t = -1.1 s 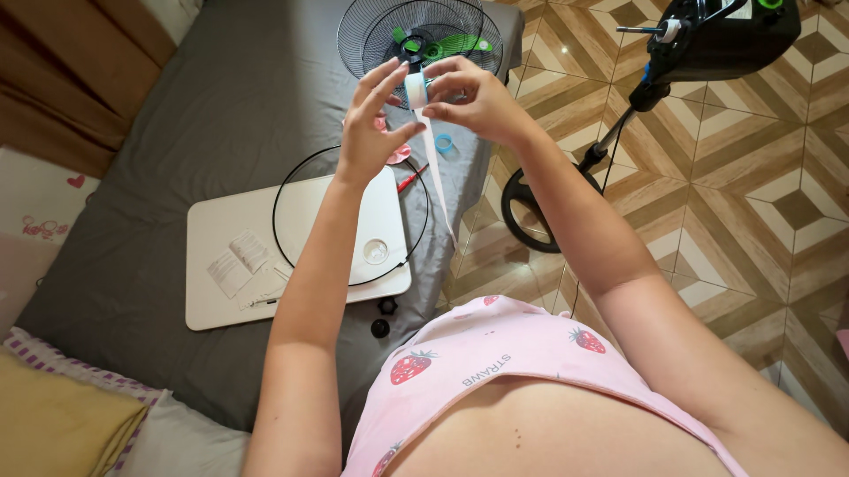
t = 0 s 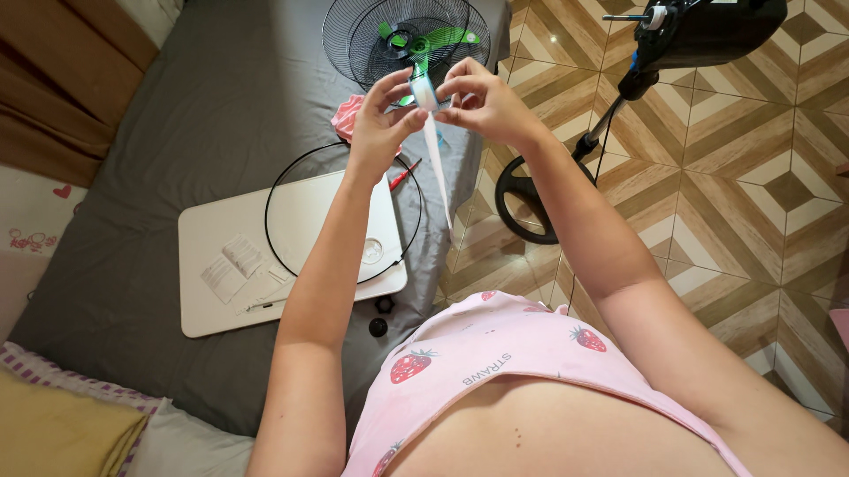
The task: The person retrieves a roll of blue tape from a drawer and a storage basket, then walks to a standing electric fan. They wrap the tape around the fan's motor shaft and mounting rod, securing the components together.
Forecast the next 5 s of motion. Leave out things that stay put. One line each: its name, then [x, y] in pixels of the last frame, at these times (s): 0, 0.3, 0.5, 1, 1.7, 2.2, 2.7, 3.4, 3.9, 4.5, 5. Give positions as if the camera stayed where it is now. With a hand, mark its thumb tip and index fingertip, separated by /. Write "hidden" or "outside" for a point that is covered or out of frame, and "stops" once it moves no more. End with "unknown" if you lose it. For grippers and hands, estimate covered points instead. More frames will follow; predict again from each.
blue spool of white tape: [424, 93] [445, 118] [446, 121] [447, 129] [451, 159] [469, 174] [478, 174] [500, 202] [519, 222] [524, 241] [539, 268]
left hand: [424, 114]/[409, 70] [444, 146]/[435, 103] [448, 146]/[438, 103] [447, 149]/[438, 108] [414, 121]/[431, 108] [442, 160]/[444, 158] [468, 166]/[464, 154] [501, 212]/[493, 184] [517, 229]/[508, 197] [524, 250]/[514, 217] [542, 275]/[532, 242]
right hand: [430, 118]/[432, 101] [449, 120]/[455, 96] [449, 133]/[463, 86] [449, 136]/[454, 97] [457, 167]/[458, 128] [467, 179]/[479, 143] [478, 189]/[492, 158] [522, 189]/[515, 201] [526, 239]/[521, 227] [531, 256]/[528, 248] [544, 283]/[540, 272]

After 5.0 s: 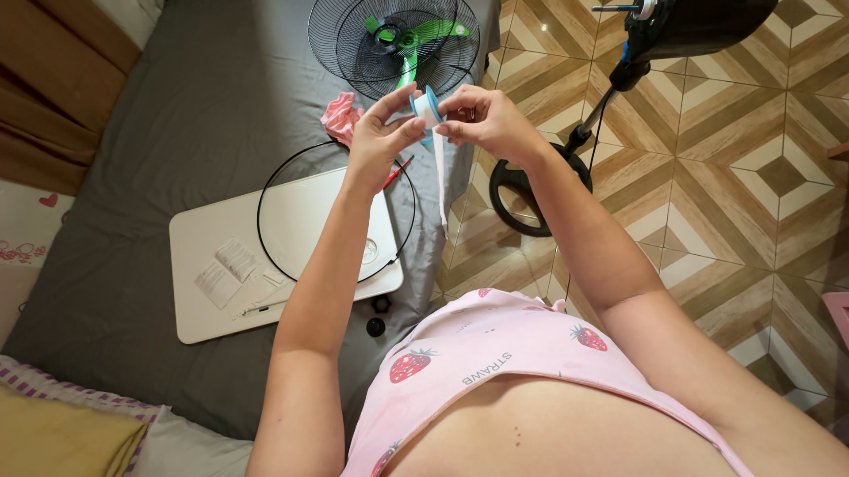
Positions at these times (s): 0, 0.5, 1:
blue spool of white tape: [427, 109] [444, 128] [462, 159]
left hand: [429, 116]/[419, 74] [448, 140]/[435, 97] [467, 168]/[454, 125]
right hand: [432, 127]/[429, 114] [450, 145]/[445, 132] [466, 177]/[462, 164]

